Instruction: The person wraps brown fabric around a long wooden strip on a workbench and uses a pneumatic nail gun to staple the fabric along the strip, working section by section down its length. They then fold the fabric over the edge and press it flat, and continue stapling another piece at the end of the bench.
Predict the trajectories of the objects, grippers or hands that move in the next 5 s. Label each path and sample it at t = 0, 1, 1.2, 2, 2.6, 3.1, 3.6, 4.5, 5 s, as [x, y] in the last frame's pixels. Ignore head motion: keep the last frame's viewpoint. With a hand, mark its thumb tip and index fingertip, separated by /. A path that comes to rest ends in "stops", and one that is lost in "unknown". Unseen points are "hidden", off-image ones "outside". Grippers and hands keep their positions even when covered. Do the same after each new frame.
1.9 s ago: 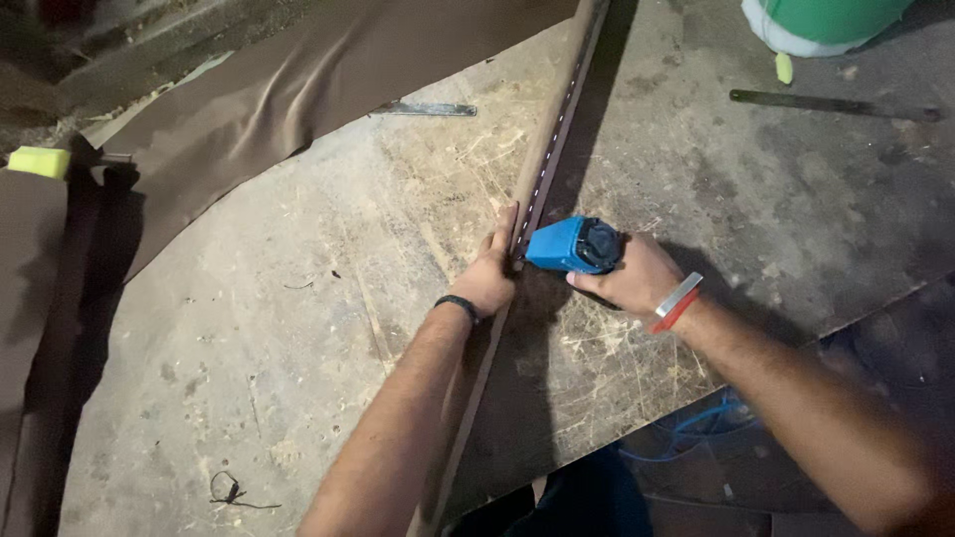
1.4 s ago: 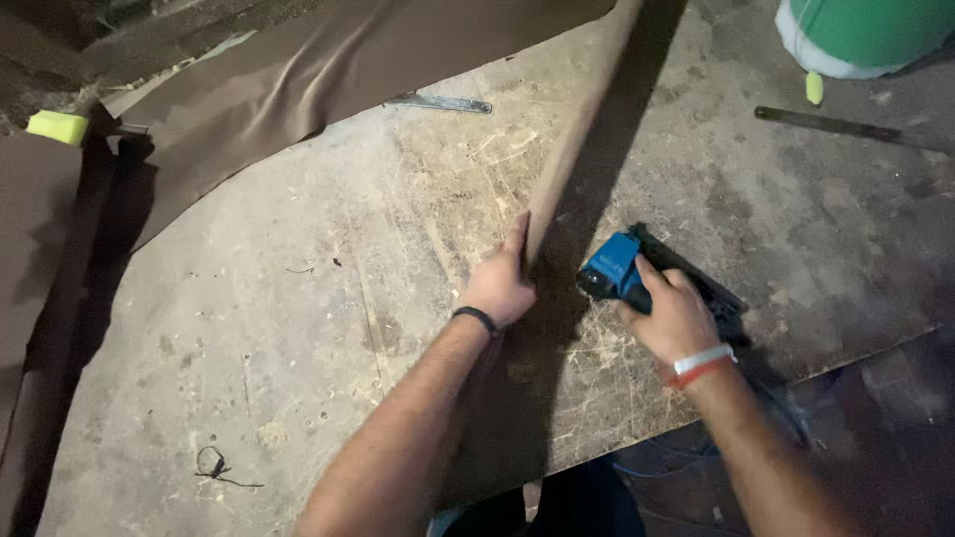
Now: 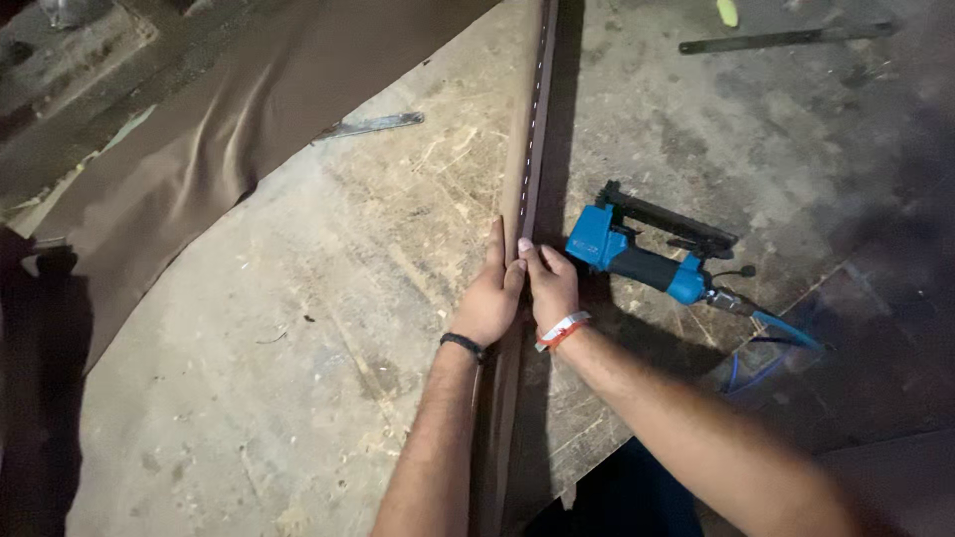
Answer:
blue pneumatic staple gun: [645, 248] [585, 210] [578, 233] [659, 243] [659, 243] [659, 243] [659, 243] [644, 230] [577, 260]
long wooden strip wrapped in brown fabric: [518, 239] [518, 226] [520, 219] [539, 237] [524, 263] [532, 247] [531, 249] [512, 221] [515, 210]
left hand: [521, 265]/[492, 219] [514, 276]/[497, 208] [520, 282]/[498, 210] [565, 273]/[520, 212] [517, 387]/[489, 328] [540, 368]/[500, 304] [521, 347]/[498, 302] [511, 311]/[488, 247] [510, 313]/[489, 247]
right hand: [522, 239]/[521, 262] [573, 249]/[590, 220] [574, 268]/[586, 247] [551, 336]/[559, 332] [538, 294]/[554, 298] [550, 289]/[548, 283] [556, 254]/[539, 265] [614, 260]/[640, 192] [565, 285]/[580, 259]

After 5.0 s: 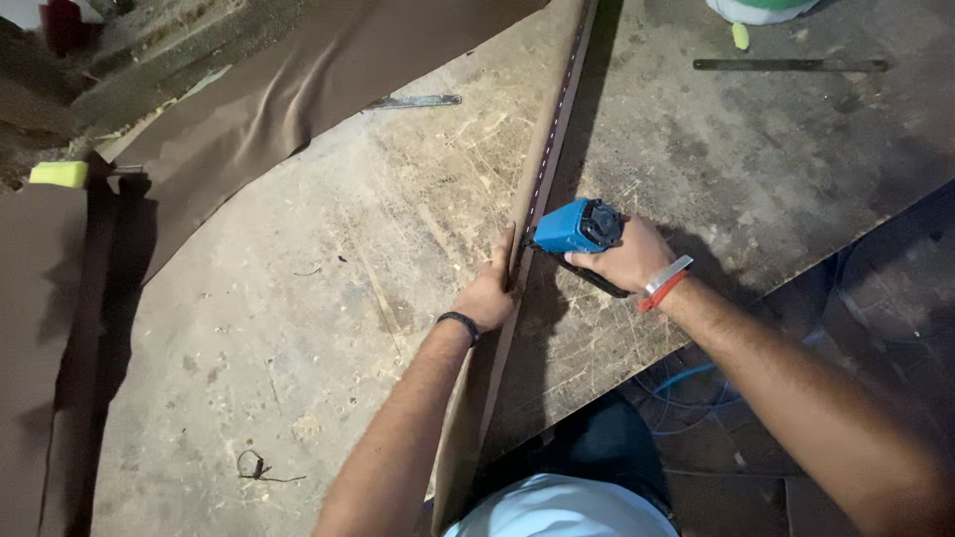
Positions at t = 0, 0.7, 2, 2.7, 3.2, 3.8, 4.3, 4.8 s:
blue pneumatic staple gun: [582, 234] [573, 272] [672, 254] [648, 236] [595, 239] [586, 261] [584, 317] [570, 307]
long wooden strip wrapped in brown fabric: [534, 194] [536, 199] [562, 211] [552, 192] [554, 177] [555, 173] [551, 192] [546, 192]
left hand: [518, 286]/[507, 224] [510, 306]/[503, 226] [568, 305]/[558, 250] [535, 298]/[521, 232] [526, 298]/[522, 235] [525, 299]/[523, 230] [508, 332]/[503, 289] [519, 342]/[504, 279]
right hand: [570, 261]/[586, 242] [572, 302]/[598, 293] [557, 289]/[551, 288] [628, 269]/[652, 213] [586, 266]/[594, 240] [581, 288]/[588, 260] [584, 338]/[598, 324] [569, 333]/[582, 313]

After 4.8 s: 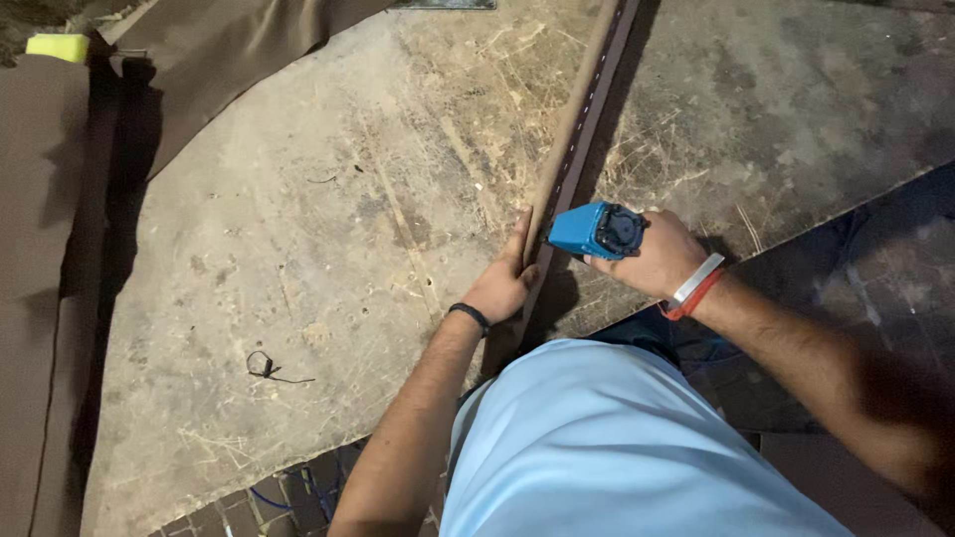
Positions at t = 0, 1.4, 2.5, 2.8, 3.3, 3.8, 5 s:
blue pneumatic staple gun: [597, 233] [575, 306] [661, 246] [721, 164] [731, 125] stops
long wooden strip wrapped in brown fabric: [582, 112] [567, 169] [573, 148] [598, 94] [627, 31] [602, 65] [315, 192]
left hand: [535, 271]/[527, 206] [528, 344]/[498, 265] [503, 359]/[489, 290] [507, 375]/[488, 305] [515, 287]/[456, 230] [538, 326]/[464, 257] [323, 351]/[269, 268]
right hand: [591, 262]/[606, 244] [575, 334]/[591, 316] [663, 286]/[670, 247] [718, 206]/[721, 145] [705, 155]/[716, 115] [565, 95]/[554, 127] [369, 255]/[374, 259]

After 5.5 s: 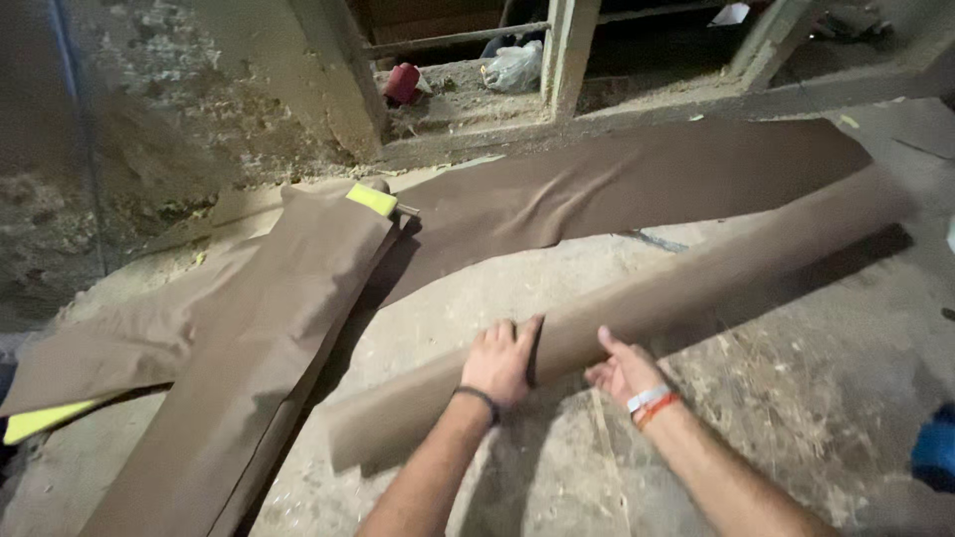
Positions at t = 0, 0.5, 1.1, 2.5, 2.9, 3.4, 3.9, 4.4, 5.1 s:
blue pneumatic staple gun: [936, 450] hidden hidden outside outside stops
long wooden strip wrapped in brown fabric: [627, 316] [820, 318] stops
yellow foam-padded board with brown fabric: [246, 380] [246, 380] [242, 398] outside outside outside outside outside outside
left hand: [529, 387]/[536, 309] [450, 353]/[437, 299] [286, 404]/[232, 332] outside/[680, 483] outside/[740, 486] [744, 536]/[718, 489] outside/[756, 496] outside/[790, 490] outside/[772, 480]
right hand: [602, 331]/[600, 340] [621, 228]/[616, 231] [550, 375]/[542, 376] outside [845, 484]/[838, 473] [828, 505]/[797, 483] [763, 483]/[768, 461] [895, 443]/[889, 424] [871, 476]/[871, 436]

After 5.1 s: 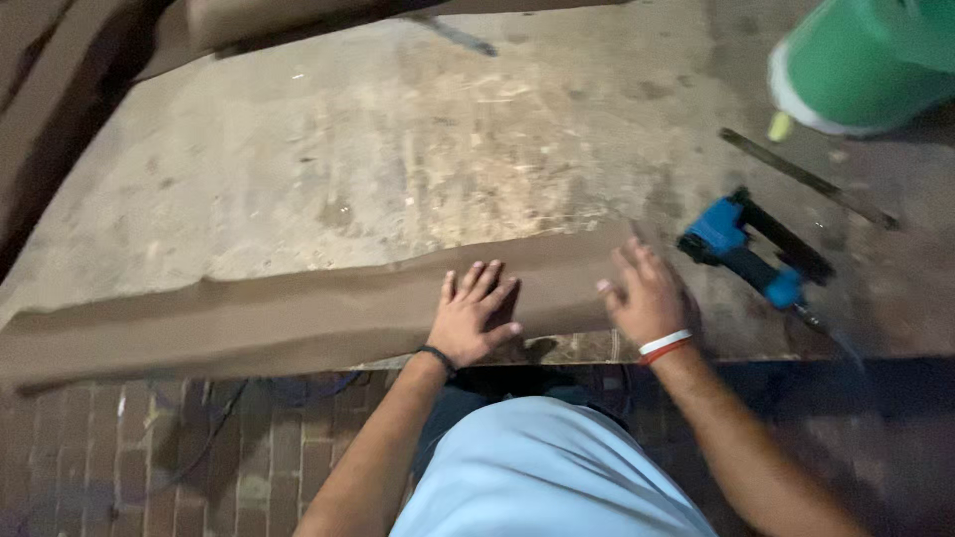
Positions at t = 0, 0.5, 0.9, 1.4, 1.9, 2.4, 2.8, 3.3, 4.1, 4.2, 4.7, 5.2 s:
yellow foam-padded board with brown fabric: [336, 313] [388, 299] [386, 292] [330, 300] [309, 309] [333, 308] [326, 321] [362, 321] [368, 339] [362, 356] [465, 450] [438, 450]
left hand: [516, 328]/[510, 278] [413, 309]/[400, 269] [195, 330]/[164, 300] [48, 325]/[51, 335] [14, 313]/[22, 321] [76, 318]/[75, 325] [76, 317]/[47, 304] [339, 369]/[339, 313] [390, 370]/[384, 297] [373, 383]/[379, 311] [382, 515]/[370, 430] [425, 461]/[394, 402]
right hand: [604, 285]/[620, 252] [479, 279]/[483, 238] [520, 261]/[538, 226] [328, 311]/[339, 265] [329, 319]/[340, 271] [334, 320]/[344, 272] [322, 329]/[329, 282] [493, 320]/[521, 280] [632, 291]/[673, 272] [628, 296]/[663, 276] [644, 384]/[636, 354] [412, 531]/[407, 465]

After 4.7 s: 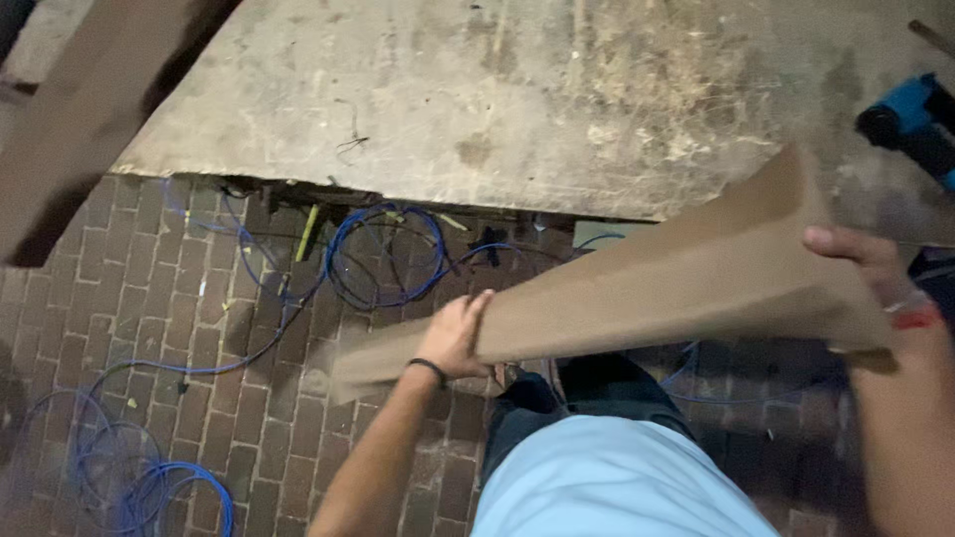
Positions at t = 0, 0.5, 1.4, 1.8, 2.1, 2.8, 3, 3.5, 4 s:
blue pneumatic staple gun: [916, 130] [916, 130] [916, 130] [925, 123] [931, 118] [944, 107] [907, 97] [596, 200] [515, 171]
yellow foam-padded board with brown fabric: [589, 310] [588, 281] [477, 264] [466, 241] [462, 229] [473, 236] [474, 238] [465, 233] [460, 237]
left hand: [488, 373]/[488, 289] [538, 326]/[515, 266] [438, 243]/[440, 202] [464, 221]/[420, 178] [467, 212]/[422, 178] [449, 227]/[400, 181] [449, 230]/[411, 166] [444, 228]/[401, 178] [445, 231]/[403, 178]
right hand: [813, 238]/[789, 227] [626, 281]/[605, 242] [477, 195]/[458, 211] [460, 190]/[440, 199] [464, 178]/[455, 197] [840, 157]/[912, 96] [814, 150]/[871, 104] [581, 236]/[567, 204] [509, 213]/[492, 186]

